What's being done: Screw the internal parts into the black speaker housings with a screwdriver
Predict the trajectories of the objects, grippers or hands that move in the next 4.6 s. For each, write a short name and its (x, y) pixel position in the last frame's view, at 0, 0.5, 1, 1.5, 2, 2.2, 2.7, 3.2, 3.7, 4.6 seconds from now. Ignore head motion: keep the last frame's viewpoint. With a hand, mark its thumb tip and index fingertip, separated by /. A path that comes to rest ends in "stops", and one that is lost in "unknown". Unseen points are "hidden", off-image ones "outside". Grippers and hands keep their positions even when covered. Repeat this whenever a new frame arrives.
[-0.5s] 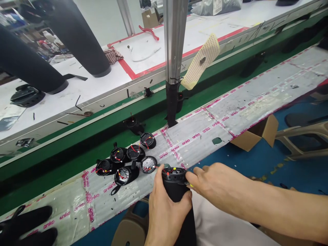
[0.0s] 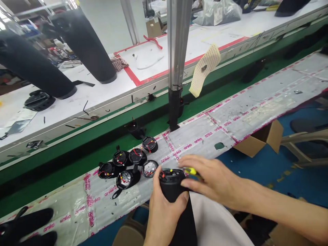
black cylindrical speaker housing: (178, 207) (177, 211) (176, 207) (177, 209) (180, 212) (180, 212) (181, 210) (182, 208) (184, 212) (180, 207)
yellow and black utility knife: (194, 174) (195, 176) (193, 185) (194, 188) (195, 191) (193, 191) (190, 186) (194, 184) (197, 189) (190, 188)
left hand: (184, 190)/(160, 168) (160, 191)/(182, 185) (176, 189)/(163, 172) (180, 191)/(165, 172) (182, 195)/(164, 175) (181, 194)/(164, 176) (179, 190)/(164, 174) (177, 191)/(165, 169) (184, 195)/(169, 171) (174, 187)/(164, 170)
right hand: (186, 179)/(179, 165) (181, 177)/(184, 171) (192, 186)/(189, 185) (203, 184)/(194, 186) (206, 187)/(198, 190) (206, 190)/(199, 194) (192, 188)/(192, 189) (189, 185)/(193, 181) (193, 189)/(197, 185) (188, 188)/(190, 193)

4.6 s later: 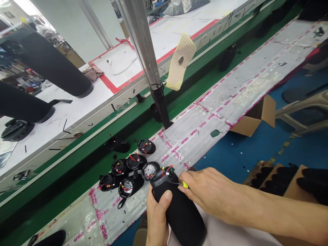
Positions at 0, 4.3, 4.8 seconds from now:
black cylindrical speaker housing: (179, 208) (152, 158) (152, 158)
black cylindrical speaker housing: hidden (160, 172) (152, 187)
yellow and black utility knife: (187, 186) (195, 177) (184, 179)
left hand: (169, 190)/(161, 172) (142, 185)/(125, 166) (125, 183)/(140, 172)
right hand: (185, 187)/(188, 191) (184, 158)/(178, 163) unknown

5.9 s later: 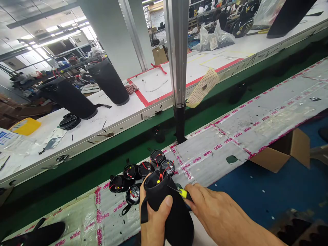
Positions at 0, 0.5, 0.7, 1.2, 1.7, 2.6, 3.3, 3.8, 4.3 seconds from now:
black cylindrical speaker housing: (170, 208) (170, 213) (170, 217) (169, 214) (166, 210) (178, 228) (180, 231) (184, 228) (185, 230)
yellow and black utility knife: (187, 195) (187, 199) (189, 204) (197, 219) (190, 219) (193, 209) (195, 213) (200, 199) (198, 209)
left hand: (166, 192)/(153, 175) (173, 198)/(151, 179) (159, 201)/(153, 183) unknown
right hand: (190, 200)/(188, 198) (187, 201)/(189, 206) (193, 205)/(188, 204) (192, 225)/(177, 210) (186, 224)/(181, 208) (196, 208)/(191, 206) (213, 211)/(201, 211) (196, 204)/(197, 204) (209, 208)/(201, 207)

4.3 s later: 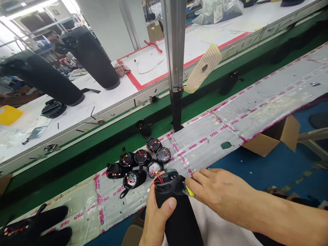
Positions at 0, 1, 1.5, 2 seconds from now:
yellow and black utility knife: (191, 192) (191, 190) (193, 184) (198, 182)
left hand: (173, 196)/(163, 174) (164, 187)/(165, 172) (169, 186)/(166, 171) (169, 187)/(161, 173)
right hand: (202, 191)/(194, 190) (189, 187)/(189, 186) (203, 178)/(192, 176) (201, 177)/(188, 171)

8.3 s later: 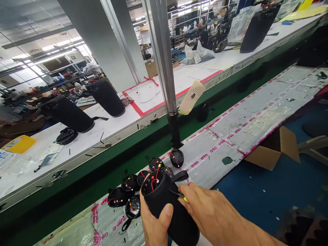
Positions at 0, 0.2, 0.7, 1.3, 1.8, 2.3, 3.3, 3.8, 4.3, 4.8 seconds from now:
black cylindrical speaker housing: (171, 208) (172, 209) (173, 211) (171, 211) (176, 219) (178, 220) (184, 233) (187, 235) (189, 239) (187, 239)
yellow and black utility knife: (186, 200) (187, 200) (186, 199) (185, 200) (189, 202) (201, 208) (199, 212) (205, 211) (205, 219) (204, 218)
left hand: (167, 200)/(150, 181) (168, 201)/(150, 182) (169, 203)/(153, 182) (171, 202)/(152, 185) (171, 204)/(157, 189) (166, 196)/(155, 191) (181, 218)/(170, 193) (182, 218)/(180, 195) (189, 219)/(177, 197) (190, 218)/(174, 197)
right hand: (185, 198)/(181, 196) (185, 198)/(182, 199) (185, 199)/(184, 202) (184, 198)/(183, 201) (189, 203)/(186, 206) (205, 211)/(197, 211) (200, 211)/(194, 209) (207, 209)/(200, 206) (206, 215)/(204, 214) (212, 216)/(206, 218)

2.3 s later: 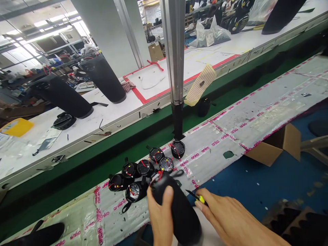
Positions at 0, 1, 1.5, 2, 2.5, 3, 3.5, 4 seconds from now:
black cylindrical speaker housing: (177, 208) (183, 222) (187, 225) stops
yellow and black utility knife: (202, 200) (200, 203) (206, 202) (205, 210) (204, 209) (205, 209) (203, 206) (204, 209)
left hand: (167, 186)/(155, 180) (182, 209)/(171, 183) (183, 209)/(181, 186) (190, 211)/(178, 187) (191, 210)/(175, 187) (192, 209)/(174, 186) (191, 207)/(173, 185) (195, 215)/(172, 187)
right hand: (208, 203)/(198, 203) (201, 202)/(195, 200) (208, 201)/(200, 197) (206, 206)/(204, 206) (212, 207)/(206, 210) (213, 206)/(203, 204) (219, 206)/(207, 207) (225, 210)/(209, 210)

